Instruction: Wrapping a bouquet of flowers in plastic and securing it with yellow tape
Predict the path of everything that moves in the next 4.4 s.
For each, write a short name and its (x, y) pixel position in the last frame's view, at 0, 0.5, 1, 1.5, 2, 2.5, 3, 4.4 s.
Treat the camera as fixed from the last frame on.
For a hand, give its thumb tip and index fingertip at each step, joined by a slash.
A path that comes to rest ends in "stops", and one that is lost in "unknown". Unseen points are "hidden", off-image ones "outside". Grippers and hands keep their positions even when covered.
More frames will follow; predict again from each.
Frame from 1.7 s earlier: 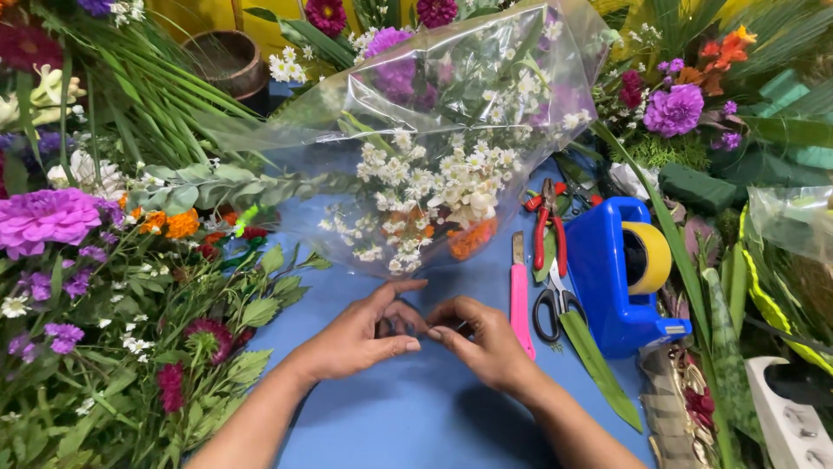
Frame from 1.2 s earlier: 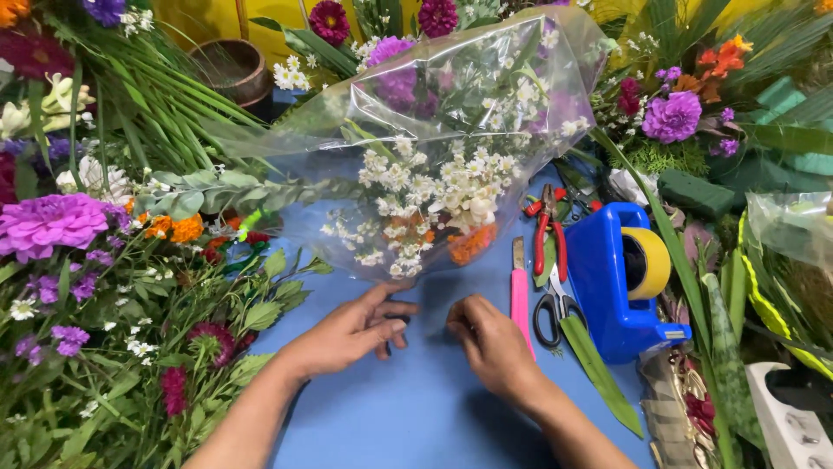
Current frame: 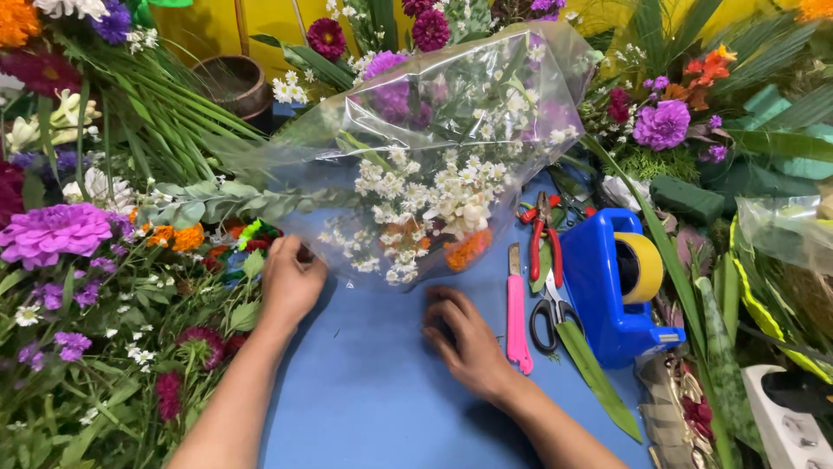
left hand: (317, 263)/(314, 255) (329, 270)/(319, 261) (364, 288)/(352, 289) (370, 283)/(370, 280) (344, 277)/(350, 282) (307, 280)/(302, 279) (258, 169)/(239, 138) (312, 282)/(304, 267)
right hand: (427, 328)/(429, 323) (420, 322)/(418, 313) (416, 322)/(413, 308) (432, 326)/(430, 318) (452, 311)/(452, 301) (455, 311)/(454, 299) (455, 311)/(454, 301) (447, 313)/(449, 304)

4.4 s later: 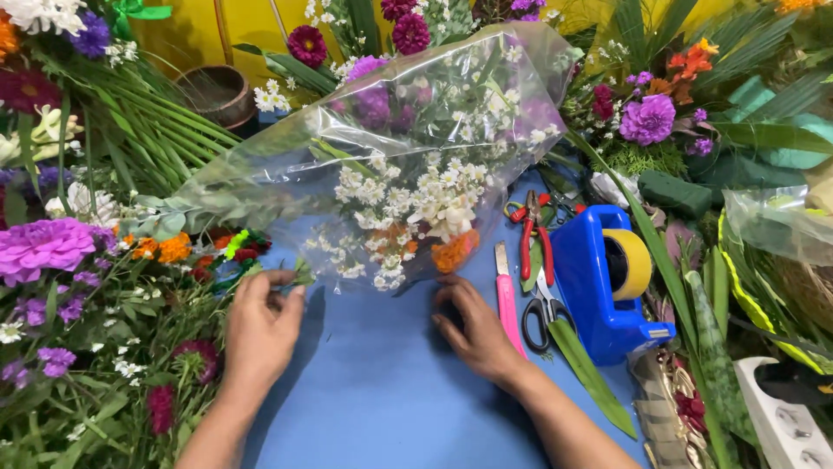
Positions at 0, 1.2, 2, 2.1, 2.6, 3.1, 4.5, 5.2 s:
left hand: (297, 291)/(289, 276) (359, 299)/(358, 296) (374, 289)/(371, 292) (374, 289)/(370, 292) (370, 297)/(368, 295) (379, 273)/(361, 298) (362, 281)/(369, 278) (357, 278)/(360, 258)
right hand: (435, 317)/(436, 308) (396, 331)/(394, 317) (401, 330)/(398, 318) (402, 327)/(397, 316) (395, 317)/(392, 308) (392, 318)/(391, 310) (403, 324)/(403, 290) (400, 317)/(394, 290)

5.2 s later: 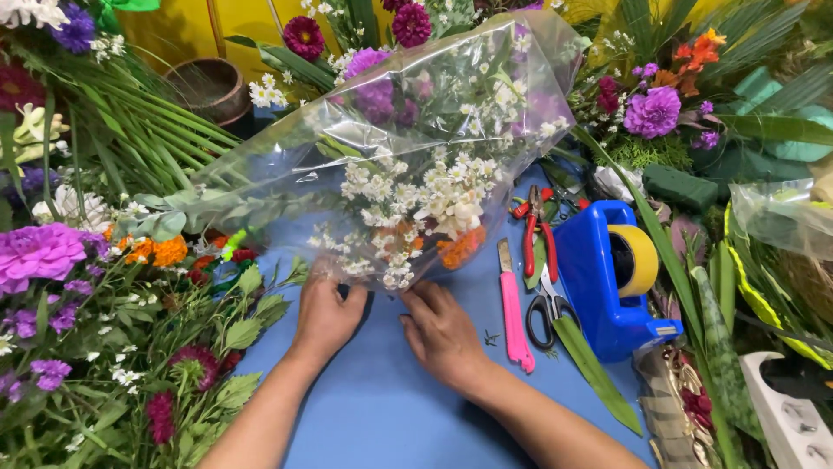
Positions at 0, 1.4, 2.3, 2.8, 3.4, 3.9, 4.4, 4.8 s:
left hand: (360, 277)/(362, 257) (355, 290)/(360, 291) (360, 277)/(348, 291) (362, 276)/(357, 283) (368, 270)/(367, 255) (367, 271)/(367, 259) (370, 268)/(370, 265) (370, 268)/(371, 258)
right hand: (404, 316)/(398, 289) (387, 317)/(374, 290) (390, 319)/(381, 287) (390, 318)/(381, 287) (393, 319)/(384, 292) (392, 310)/(376, 288) (392, 306)/(382, 281) (396, 309)/(379, 289)

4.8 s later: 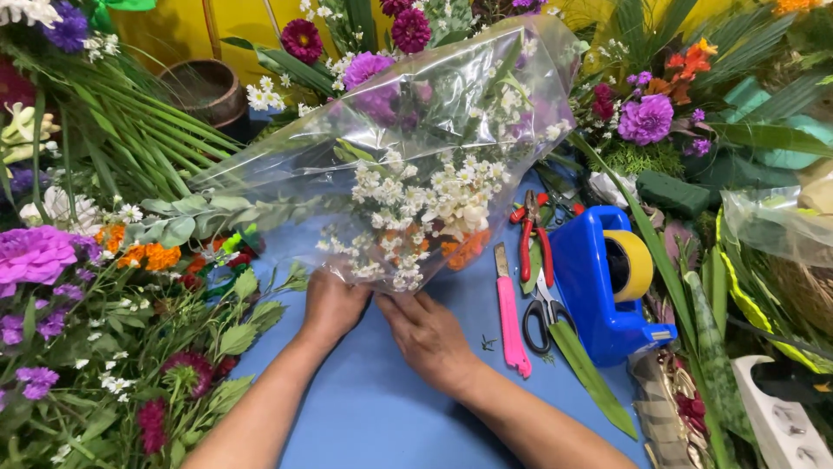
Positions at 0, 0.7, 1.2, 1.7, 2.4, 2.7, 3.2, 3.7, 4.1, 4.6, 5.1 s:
right hand: (394, 314)/(377, 294) (399, 319)/(392, 288) (398, 324)/(401, 290) (398, 321)/(407, 284) (401, 317)/(411, 277) (399, 315)/(411, 280) (398, 314)/(409, 273) stops

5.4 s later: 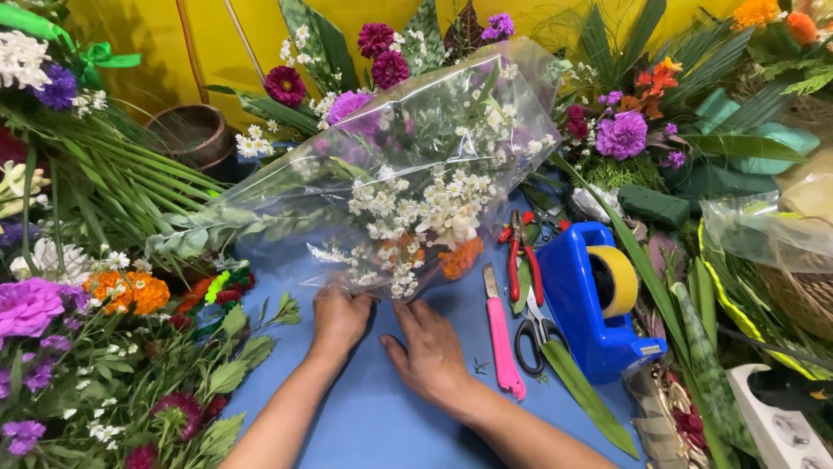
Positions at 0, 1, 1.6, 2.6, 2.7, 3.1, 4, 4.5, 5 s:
left hand: (362, 292)/(361, 276) (346, 276)/(352, 274) (343, 263)/(345, 253) (347, 270)/(331, 246) (346, 270)/(331, 246) (352, 259)/(341, 241) (355, 258)/(353, 240) (361, 265)/(356, 244) (353, 263)/(354, 240)
right hand: (384, 339)/(394, 300) (383, 339)/(394, 300) (385, 339)/(393, 300) (384, 339)/(393, 300) (384, 340)/(393, 299) (385, 340)/(394, 300) (388, 338)/(396, 301) (399, 329)/(404, 318) (460, 292)/(457, 286)

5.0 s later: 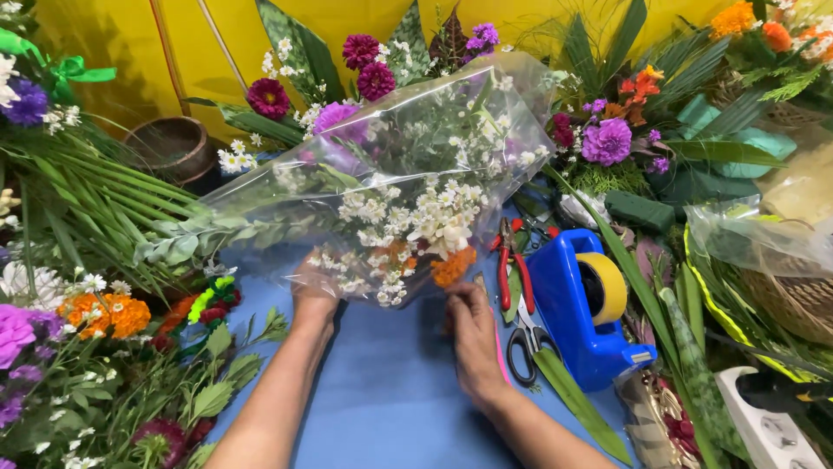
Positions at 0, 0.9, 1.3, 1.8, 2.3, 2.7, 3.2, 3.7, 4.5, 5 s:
flower bouquet in clear plastic wrap: (404, 193) (394, 203) (373, 232) (370, 234) (369, 234) (368, 234) (368, 234) (363, 228) (361, 226) (360, 222)
left hand: (342, 275)/(342, 251) (334, 285)/(321, 258) (305, 316)/(293, 290) (307, 315)/(295, 291) (311, 313)/(301, 290) (311, 309)/(303, 289) (309, 309)/(300, 289) (308, 306)/(299, 286) (304, 298)/(294, 278) (324, 297)/(312, 286)
right hand: (451, 303)/(448, 296) (496, 239)/(459, 234) (484, 263)/(437, 259) (482, 269)/(438, 260) (476, 276)/(440, 262) (474, 276)/(442, 261) (472, 271)/(438, 262) (471, 269)/(440, 253) (475, 275)/(451, 253) (444, 293)/(447, 268)

